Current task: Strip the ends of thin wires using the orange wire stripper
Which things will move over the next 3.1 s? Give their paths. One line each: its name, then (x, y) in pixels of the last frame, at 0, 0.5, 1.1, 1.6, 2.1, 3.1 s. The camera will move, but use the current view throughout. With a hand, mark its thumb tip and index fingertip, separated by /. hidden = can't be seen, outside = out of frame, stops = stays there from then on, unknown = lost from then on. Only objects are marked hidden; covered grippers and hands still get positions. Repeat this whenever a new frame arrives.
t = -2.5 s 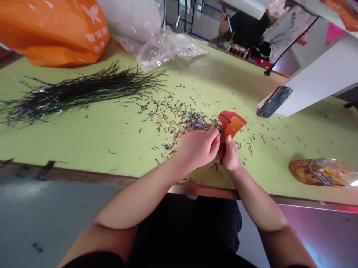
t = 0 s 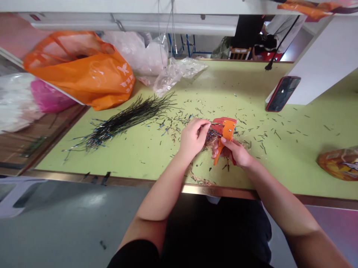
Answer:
orange wire stripper: (226, 133) (226, 134) (227, 135) (256, 126) (234, 132) (238, 131)
left hand: (208, 124)/(210, 125) (208, 125)/(210, 125) (210, 126)/(211, 130) (184, 112)/(190, 116) (218, 134)/(220, 135) (222, 140)/(224, 145)
right hand: (221, 137)/(216, 147) (221, 135)/(220, 151) (221, 135)/(221, 151) (252, 125)/(238, 139) (235, 135)/(217, 141) (237, 134)/(227, 143)

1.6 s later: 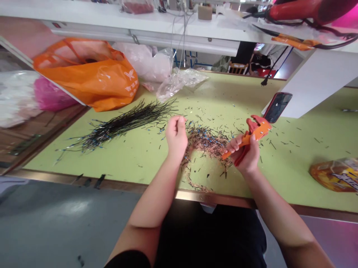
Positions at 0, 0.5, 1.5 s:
orange wire stripper: (253, 135) (232, 140) (236, 139)
left hand: (187, 119)/(191, 123) (217, 141)/(219, 142) (221, 147)/(223, 152)
right hand: (249, 134)/(236, 146) (233, 143)/(216, 148) (235, 142)/(225, 150)

